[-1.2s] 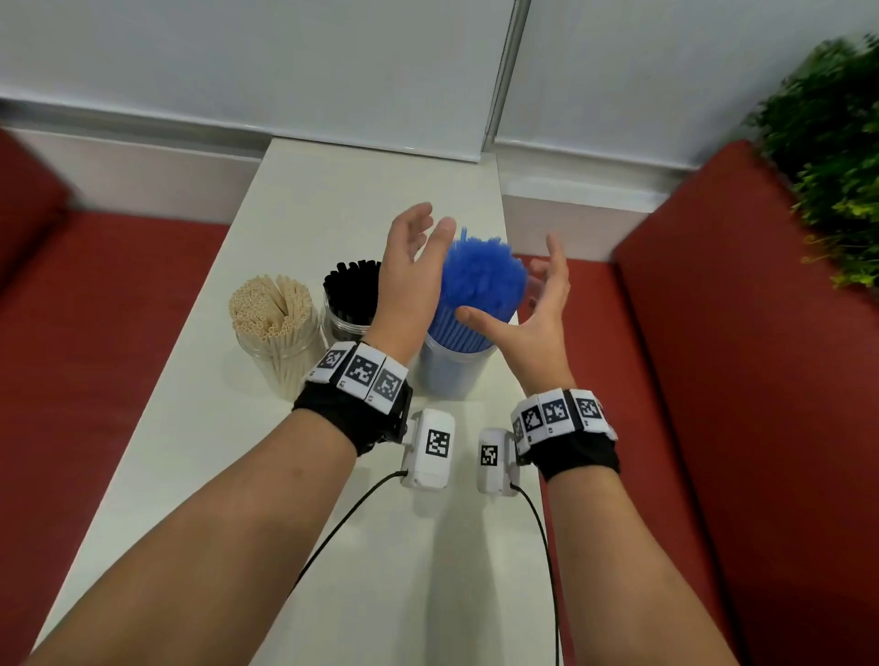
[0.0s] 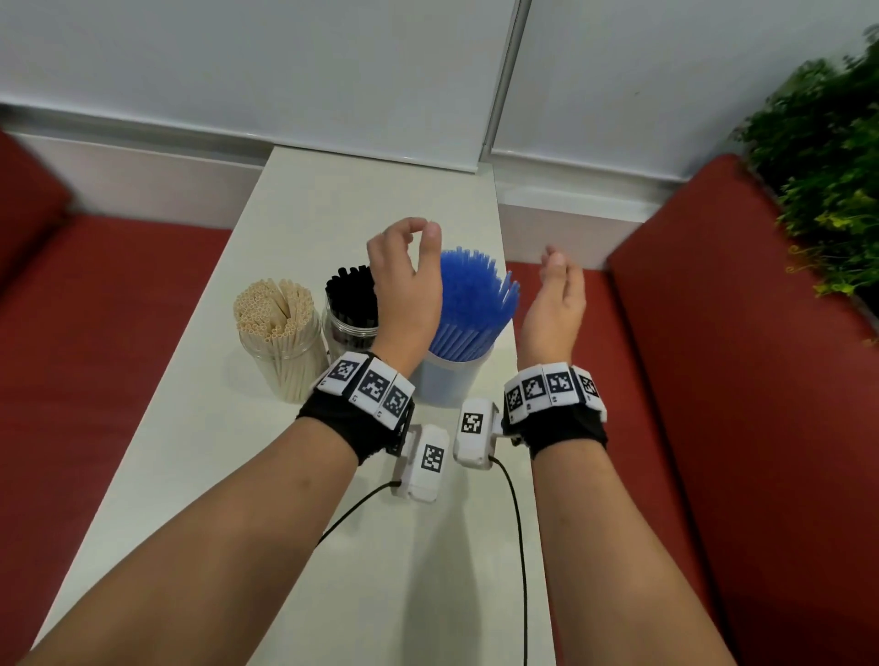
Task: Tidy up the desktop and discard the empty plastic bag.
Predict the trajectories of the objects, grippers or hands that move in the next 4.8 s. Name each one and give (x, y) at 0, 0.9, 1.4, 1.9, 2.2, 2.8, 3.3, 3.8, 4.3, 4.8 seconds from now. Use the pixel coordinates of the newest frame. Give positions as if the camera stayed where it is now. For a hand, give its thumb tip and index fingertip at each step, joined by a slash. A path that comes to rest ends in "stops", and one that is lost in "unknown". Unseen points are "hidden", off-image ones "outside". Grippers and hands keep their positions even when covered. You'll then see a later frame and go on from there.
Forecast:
bundle of thin wooden sticks: (280, 332) (280, 332) (280, 332) (280, 332) (280, 332) (280, 332) (267, 319) (274, 326) (262, 305) (263, 323)
left hand: (428, 227)/(425, 223) (350, 314)/(328, 276) (376, 323)/(342, 292) (398, 341)/(350, 290) (365, 309)/(360, 291) (290, 359)/(213, 317) (282, 335)/(269, 309) (299, 349)/(267, 303) (298, 351)/(257, 296) (279, 324)/(269, 295)
right hand: (555, 259)/(544, 250) (315, 287)/(332, 246) (330, 290)/(341, 278) (353, 225)/(329, 205) (335, 293)/(347, 262) (223, 296)/(238, 244) (235, 311)/(243, 297) (232, 263)/(256, 243) (204, 251)/(222, 242) (234, 313)/(255, 274)

